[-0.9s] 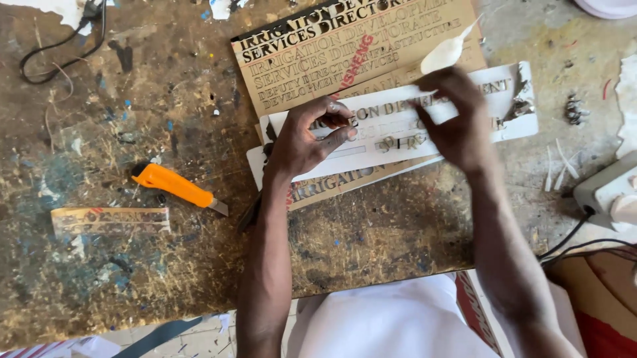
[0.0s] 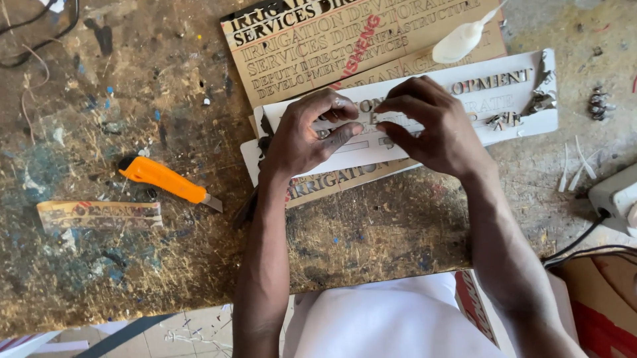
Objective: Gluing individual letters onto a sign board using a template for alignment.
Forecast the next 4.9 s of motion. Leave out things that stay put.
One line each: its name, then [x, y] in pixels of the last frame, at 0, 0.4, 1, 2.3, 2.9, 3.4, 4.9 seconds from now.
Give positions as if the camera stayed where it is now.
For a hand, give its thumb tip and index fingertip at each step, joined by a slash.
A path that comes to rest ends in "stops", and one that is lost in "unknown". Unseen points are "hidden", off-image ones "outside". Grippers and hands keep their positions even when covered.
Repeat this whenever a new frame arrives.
left hand: [359, 128]/[358, 115] [354, 119]/[355, 110] [359, 122]/[349, 105] [363, 126]/[350, 114] stops
right hand: [383, 124]/[376, 113] [378, 132]/[370, 119] [368, 134]/[364, 117] stops

